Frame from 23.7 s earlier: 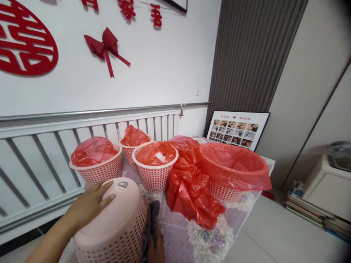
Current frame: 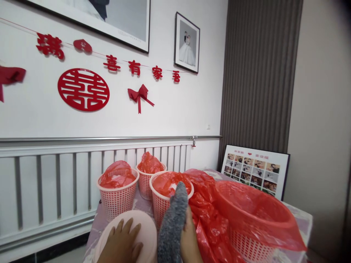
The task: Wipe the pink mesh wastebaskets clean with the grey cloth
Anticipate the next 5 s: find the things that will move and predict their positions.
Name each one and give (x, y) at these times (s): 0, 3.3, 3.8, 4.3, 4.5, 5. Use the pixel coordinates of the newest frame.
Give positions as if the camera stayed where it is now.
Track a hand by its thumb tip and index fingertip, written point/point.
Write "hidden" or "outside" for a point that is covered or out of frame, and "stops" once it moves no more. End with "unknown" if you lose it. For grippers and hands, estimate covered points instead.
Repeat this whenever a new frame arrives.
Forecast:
grey cloth: (173, 223) hidden hidden (138, 239) (143, 244) (147, 215)
left hand: (137, 244)/(139, 225) (140, 258)/(148, 237) (139, 258)/(147, 237) (129, 237)/(129, 211) (134, 239)/(130, 210) (137, 244)/(134, 211)

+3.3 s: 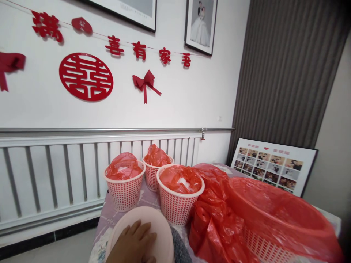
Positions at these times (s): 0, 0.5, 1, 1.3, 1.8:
grey cloth: hidden hidden (146, 239) (152, 244) (156, 212)
left hand: (149, 260)/(157, 236) (148, 260)/(156, 237) (136, 235)/(136, 209) (142, 238)/(137, 208) (145, 243)/(141, 210)

